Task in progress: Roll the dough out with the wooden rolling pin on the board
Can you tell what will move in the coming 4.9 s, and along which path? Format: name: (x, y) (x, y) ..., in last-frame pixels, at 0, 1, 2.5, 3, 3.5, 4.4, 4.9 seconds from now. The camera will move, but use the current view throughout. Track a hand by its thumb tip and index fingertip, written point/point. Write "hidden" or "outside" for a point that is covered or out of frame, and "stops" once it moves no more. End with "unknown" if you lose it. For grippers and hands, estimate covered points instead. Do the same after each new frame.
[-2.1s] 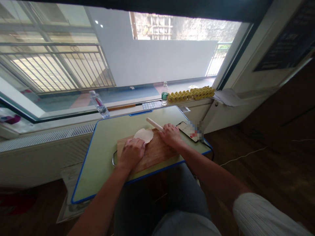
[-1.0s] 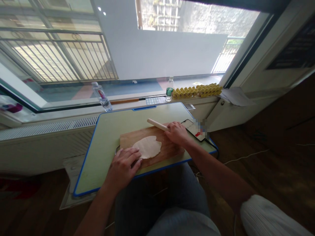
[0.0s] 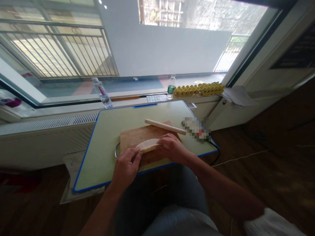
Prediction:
left hand: (141, 152)/(142, 150) (139, 147)/(138, 142) (140, 160)/(144, 155) (145, 159)/(148, 155) (144, 156)/(144, 156) (145, 154)/(146, 151) (145, 156)/(145, 152)
right hand: (156, 146)/(156, 147) (154, 140)/(154, 138) (157, 154)/(155, 155) (157, 145)/(151, 144) (153, 155)/(154, 153) (151, 153)/(150, 153) (151, 158)/(151, 154)

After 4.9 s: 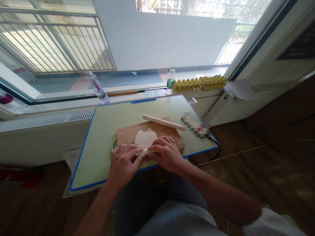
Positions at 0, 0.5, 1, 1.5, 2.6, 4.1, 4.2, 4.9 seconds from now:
left hand: (143, 154)/(144, 150) (144, 149)/(143, 149) (142, 148)/(140, 151) (142, 155)/(145, 149) (141, 150)/(141, 150) (141, 149)/(142, 146) stops
right hand: (149, 155)/(149, 151) (148, 149)/(150, 148) (151, 147)/(156, 148) (151, 154)/(145, 148) (151, 150)/(151, 148) (150, 147)/(150, 145) (149, 143)/(151, 143) (152, 147)/(146, 140)

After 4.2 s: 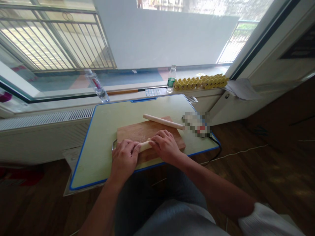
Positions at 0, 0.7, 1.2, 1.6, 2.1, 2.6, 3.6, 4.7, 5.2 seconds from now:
pale dough: (145, 146) (144, 143) (144, 144) (154, 134) (155, 132) (154, 132) (155, 146) stops
wooden rolling pin: (164, 122) (164, 122) (164, 122) (164, 122) (164, 122) (164, 121) (161, 128) (157, 143) (155, 139)
left hand: (139, 145)/(139, 145) (139, 147)/(142, 144) (141, 150)/(142, 139) (146, 130)/(153, 127) (152, 130)/(153, 125) (159, 134)/(154, 122) (148, 137)/(141, 126) (146, 141)/(143, 132) (145, 138)/(143, 132)
right hand: (149, 142)/(151, 143) (152, 147)/(146, 139) (151, 146)/(149, 137) (153, 138)/(157, 135) (151, 148)/(153, 134) (167, 125)/(167, 121) (172, 134)/(171, 129) (166, 143)/(166, 134) (163, 136)/(167, 127)

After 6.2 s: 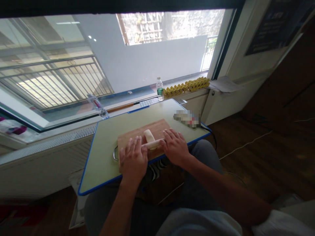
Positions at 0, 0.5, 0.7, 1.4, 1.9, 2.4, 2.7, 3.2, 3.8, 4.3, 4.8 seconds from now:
wooden rolling pin: (153, 144) (152, 139) (152, 140) (151, 136) (152, 138) (148, 131) stops
left hand: (145, 146)/(141, 137) (142, 137)/(141, 133) (142, 140)/(140, 135) (141, 135)/(141, 134) (141, 137)/(143, 139) (136, 130)/(135, 135) (136, 130)/(135, 136) (139, 129)/(138, 131) (139, 130)/(137, 127) (139, 128)/(138, 125) (139, 127)/(138, 124)
right hand: (161, 140)/(162, 132) (156, 130)/(159, 124) (158, 133)/(160, 125) (156, 131)/(157, 128) (159, 139)/(157, 134) (153, 132)/(152, 129) (152, 127)/(152, 129) (152, 127)/(153, 129) (152, 126)/(153, 127) stops

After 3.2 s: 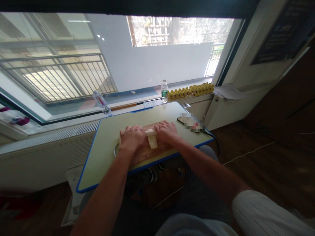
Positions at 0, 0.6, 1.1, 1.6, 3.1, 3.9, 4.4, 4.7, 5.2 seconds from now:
wooden rolling pin: (152, 132) (151, 133) (151, 131) (151, 131) (150, 132) (151, 132) (152, 143) (152, 135) (154, 144)
left hand: (142, 129)/(141, 131) (142, 130)/(140, 127) (142, 128)/(141, 125) (142, 127)/(141, 124) (144, 129)/(142, 125) (144, 128)/(142, 125) (151, 148)/(144, 137) (147, 131)/(144, 130) (150, 144)/(147, 141)
right hand: (156, 128)/(156, 130) (155, 127)/(156, 128) (155, 126)/(156, 127) (154, 126)/(155, 127) (153, 126)/(154, 127) (154, 126)/(155, 125) (159, 138)/(161, 131) (155, 127)/(157, 123) (161, 137)/(159, 135)

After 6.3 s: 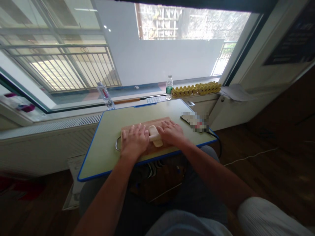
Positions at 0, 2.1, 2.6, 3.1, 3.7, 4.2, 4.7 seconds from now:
wooden rolling pin: (154, 138) (152, 134) (152, 133) (153, 134) (153, 130) stops
left hand: (147, 131)/(145, 126) (144, 128)/(142, 124) (144, 124)/(144, 122) (145, 127)/(144, 123) (147, 123)/(146, 121) stops

